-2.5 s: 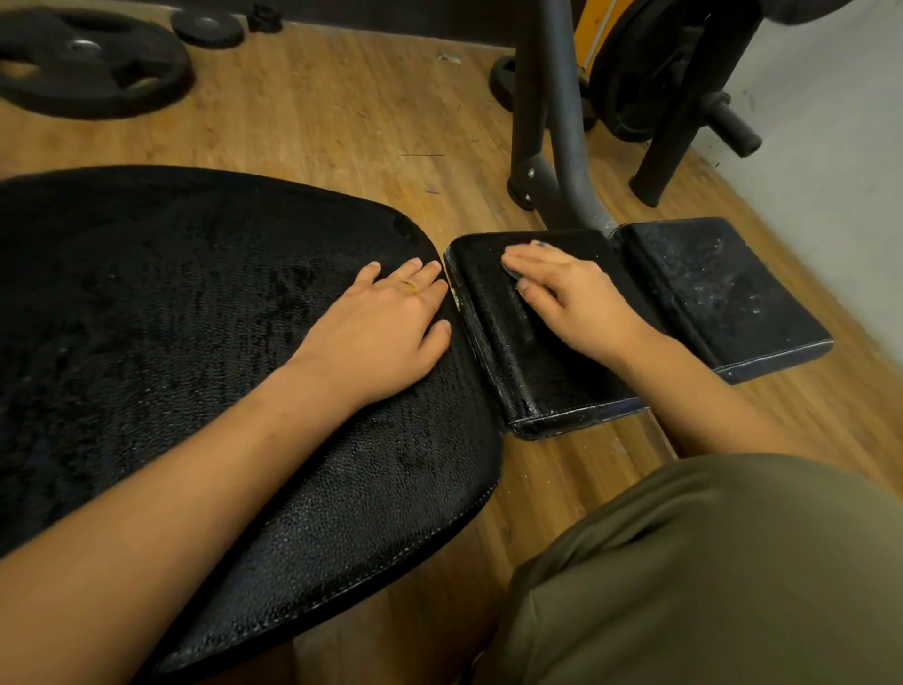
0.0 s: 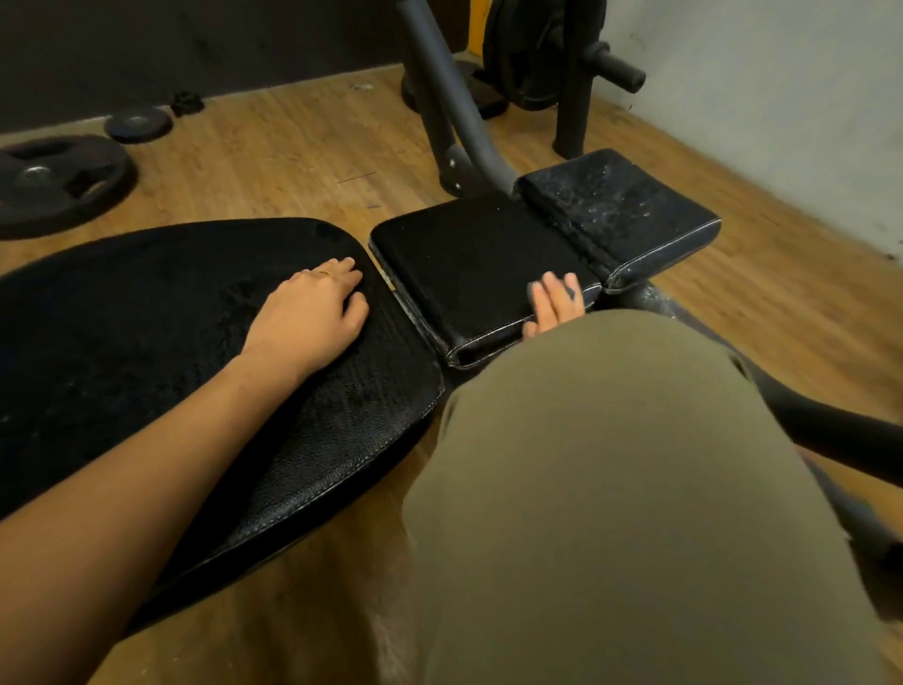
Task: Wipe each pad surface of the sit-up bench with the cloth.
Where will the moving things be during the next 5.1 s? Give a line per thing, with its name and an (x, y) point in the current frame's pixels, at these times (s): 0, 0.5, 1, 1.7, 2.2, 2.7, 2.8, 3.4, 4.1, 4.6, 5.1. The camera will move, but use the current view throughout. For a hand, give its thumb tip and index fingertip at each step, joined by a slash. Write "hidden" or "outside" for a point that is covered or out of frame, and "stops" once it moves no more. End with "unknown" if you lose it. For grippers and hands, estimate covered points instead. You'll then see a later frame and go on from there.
small blue-gray cloth: hidden hidden (558, 275) (457, 339) (578, 271) (586, 235) (596, 217) (656, 148) (613, 148) (614, 151) (653, 182)
left hand: (359, 293)/(355, 269) (359, 293)/(355, 269) (360, 294)/(356, 269) (359, 294)/(357, 268) (366, 295)/(359, 267) (417, 293)/(422, 243) (458, 284)/(459, 241) (544, 210)/(527, 176) (537, 204)/(518, 178) (533, 206)/(515, 184) (531, 209)/(513, 192)

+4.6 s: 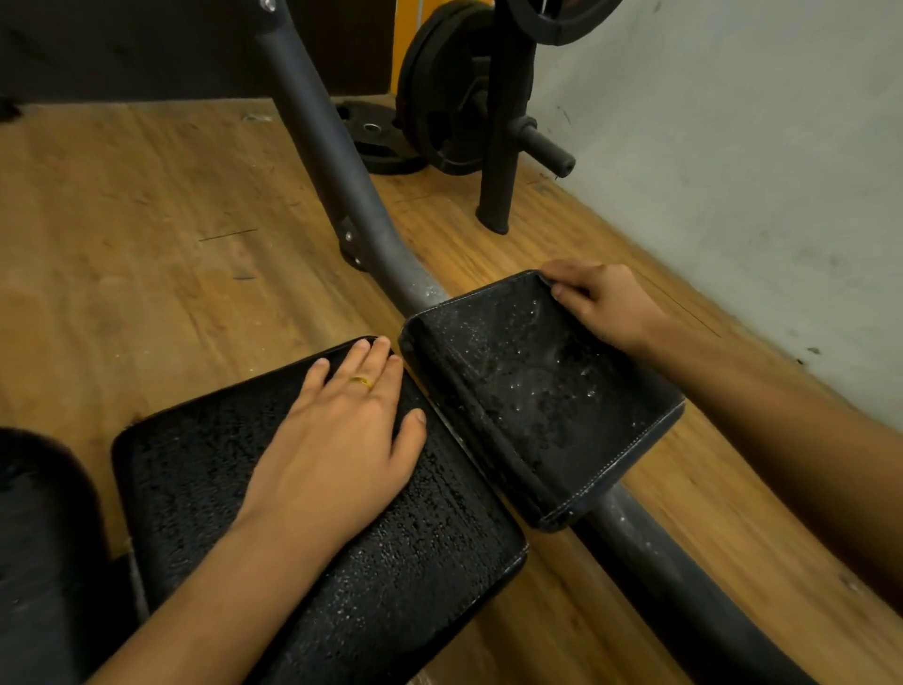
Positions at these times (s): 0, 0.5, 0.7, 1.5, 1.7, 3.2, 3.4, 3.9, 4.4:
small blue-gray cloth: (546, 280) (596, 329) (564, 302) (659, 384) (626, 423) (477, 465) (442, 405) (394, 337) (466, 308)
left hand: (420, 403)/(401, 340) (419, 404)/(398, 349) (420, 400)/(400, 348) (424, 405)/(397, 355) (422, 399)/(396, 354) (425, 404)/(396, 351) (408, 402)/(375, 351) (401, 400)/(370, 349) (404, 397)/(372, 343)
right hand: (560, 294)/(543, 273) (611, 351)/(592, 327) (579, 318)/(561, 297) (671, 402)/(657, 373) (649, 443)/(628, 408) (507, 479)/(481, 445) (464, 420)/(444, 388) (408, 350)/(398, 331) (480, 307)/(460, 296)

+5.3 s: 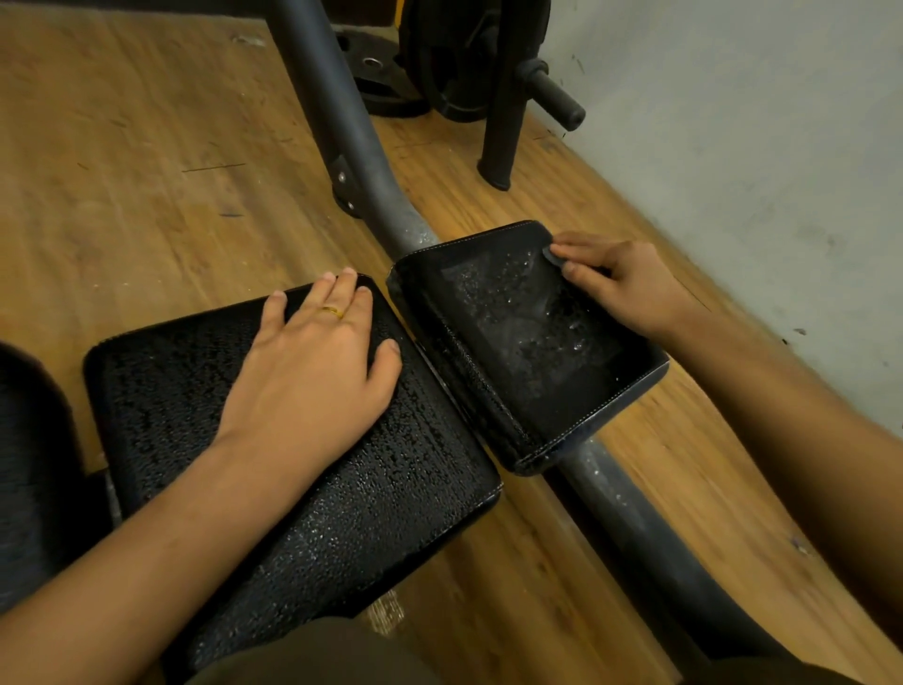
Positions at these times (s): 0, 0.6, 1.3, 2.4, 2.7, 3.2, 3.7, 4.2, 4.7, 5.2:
small blue-gray cloth: (553, 257) (541, 250) (552, 270) (573, 299) (535, 256) (592, 319) (591, 336) (514, 247) (544, 277) (589, 338)
right hand: (566, 269)/(552, 247) (552, 263)/(538, 242) (564, 283)/(552, 261) (591, 320)/(568, 289) (556, 278)/(537, 250) (609, 335)/(588, 306) (608, 352)/(587, 321) (532, 263)/(513, 238) (564, 300)/(545, 273) (610, 362)/(586, 330)

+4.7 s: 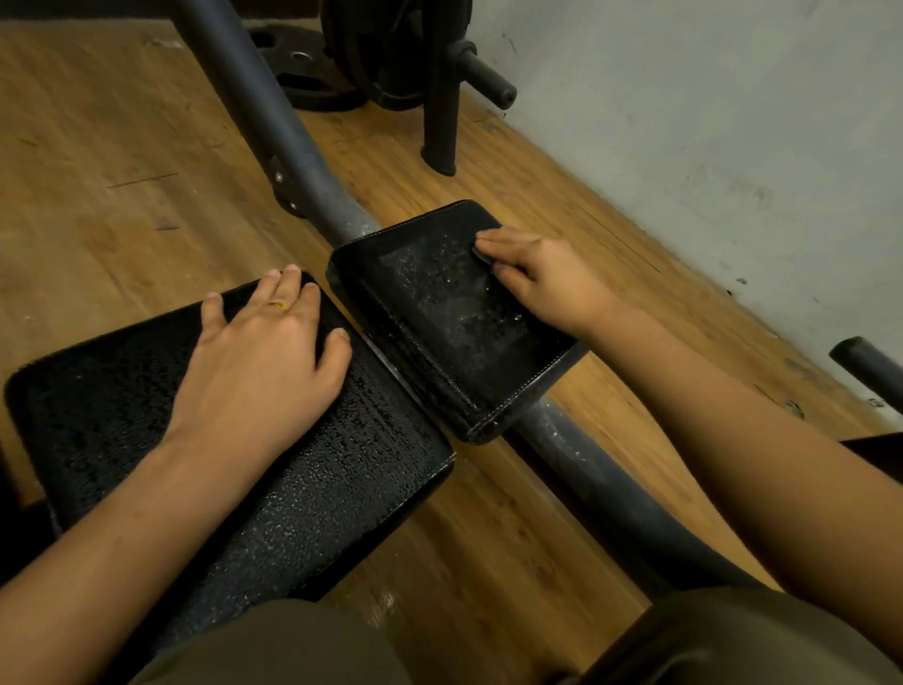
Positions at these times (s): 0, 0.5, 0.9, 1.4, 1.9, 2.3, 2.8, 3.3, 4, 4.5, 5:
small blue-gray cloth: (483, 254) (530, 308) (445, 233) (466, 248) (503, 291) (444, 238) (451, 248) (517, 319) (457, 262) (436, 244) (495, 306)
right hand: (504, 274)/(484, 250) (553, 328)/(527, 301) (464, 247)/(442, 226) (485, 264)/(465, 239) (527, 316)/(505, 288) (461, 251)/(440, 229) (472, 261)/(448, 241) (538, 336)/(509, 309) (471, 272)/(454, 253) (450, 257)/(432, 239) (514, 321)/(492, 298)

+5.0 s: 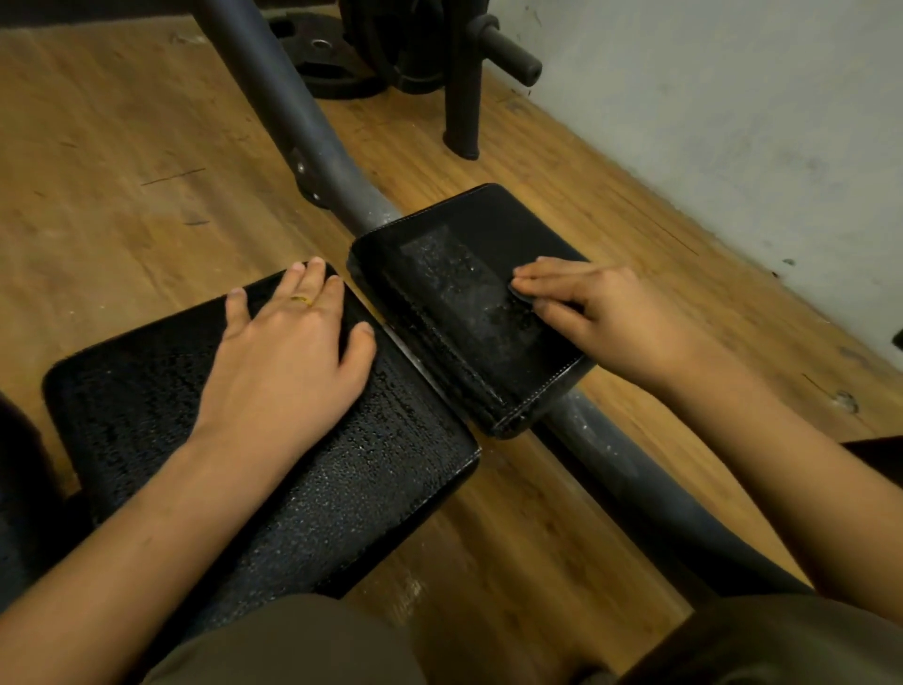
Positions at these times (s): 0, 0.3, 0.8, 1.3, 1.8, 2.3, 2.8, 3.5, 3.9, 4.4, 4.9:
small blue-gray cloth: (521, 294) (531, 304) (477, 262) (471, 266) (524, 322) (422, 229) (432, 246) (510, 336) (409, 230) (434, 265) (494, 337)
right hand: (540, 309)/(517, 285) (550, 324)/(528, 297) (492, 277)/(468, 251) (488, 278)/(462, 249) (543, 346)/(516, 312) (445, 246)/(421, 225) (451, 266)/(428, 240) (524, 348)/(501, 323) (422, 240)/(404, 222) (450, 281)/(430, 257) (509, 351)/(484, 322)

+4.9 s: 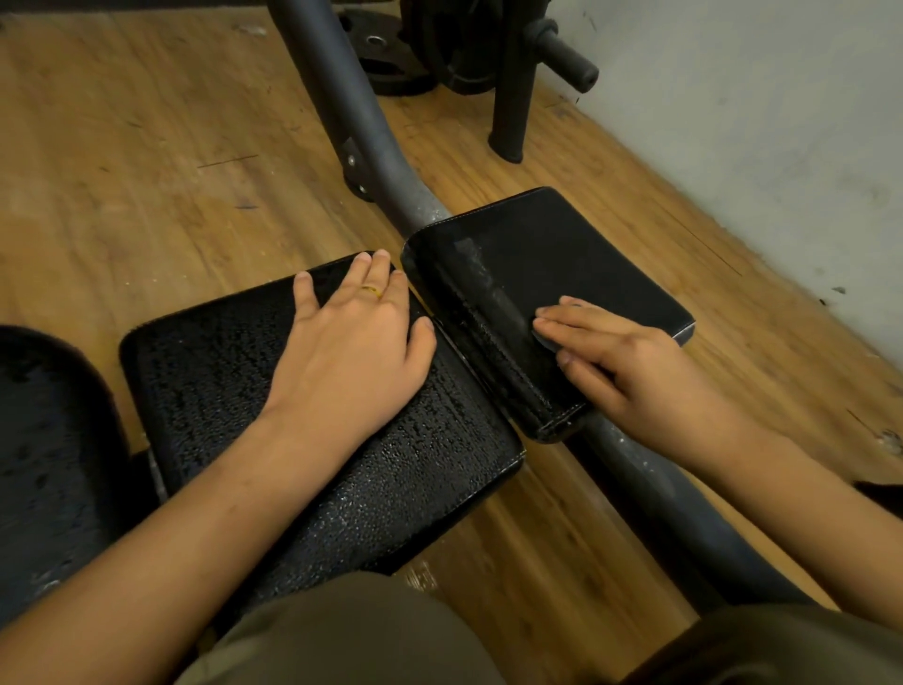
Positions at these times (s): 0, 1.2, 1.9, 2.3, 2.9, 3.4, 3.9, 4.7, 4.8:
small blue-gray cloth: (545, 340) (541, 361) (455, 293) (471, 313) (550, 207) (581, 204) (563, 190) (582, 208) (596, 220)
left hand: (421, 314)/(391, 268) (424, 313)/(395, 266) (421, 310)/(399, 264) (419, 309)/(399, 266) (453, 315)/(439, 251) (462, 326)/(453, 261) (464, 326)/(453, 265) stops
right hand: (560, 355)/(535, 324) (555, 372)/(528, 335) (470, 328)/(446, 316) (487, 366)/(460, 337) (556, 225)/(547, 199) (588, 211)/(571, 207) (570, 196)/(556, 184) (585, 211)/(573, 208) (599, 223)/(585, 219)

